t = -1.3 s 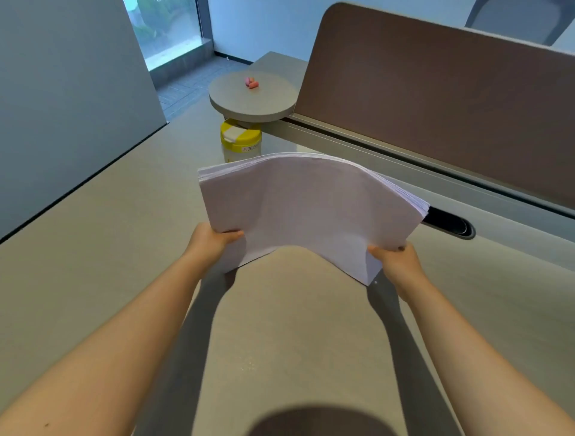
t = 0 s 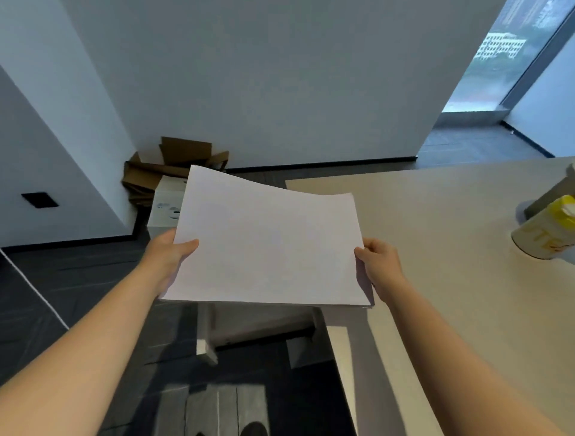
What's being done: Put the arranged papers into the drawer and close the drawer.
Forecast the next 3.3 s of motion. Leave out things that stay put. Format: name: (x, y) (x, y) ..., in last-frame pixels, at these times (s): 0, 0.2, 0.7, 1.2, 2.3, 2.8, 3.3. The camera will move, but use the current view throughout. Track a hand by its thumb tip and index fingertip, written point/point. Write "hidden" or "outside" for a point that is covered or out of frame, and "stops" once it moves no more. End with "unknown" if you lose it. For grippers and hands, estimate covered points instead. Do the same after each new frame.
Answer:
stack of white papers: (270, 245) (195, 219) (218, 239) (258, 257) (270, 277) (270, 277) hidden
light wooden drawer: (261, 319) (261, 319) (261, 319) (261, 319) (255, 280) (272, 276) (293, 281)
left hand: (198, 241)/(197, 229) (155, 240)/(151, 230) (193, 267)/(198, 264) (245, 275)/(245, 270) (226, 291)/(196, 287) (253, 285)/(258, 281) (295, 281)/(297, 279)
right hand: (360, 256)/(352, 257) (317, 246)/(322, 239) (310, 244)/(314, 227) (309, 244)/(313, 227) (317, 258)/(314, 240) (321, 254)/(319, 236) (321, 255)/(319, 236)

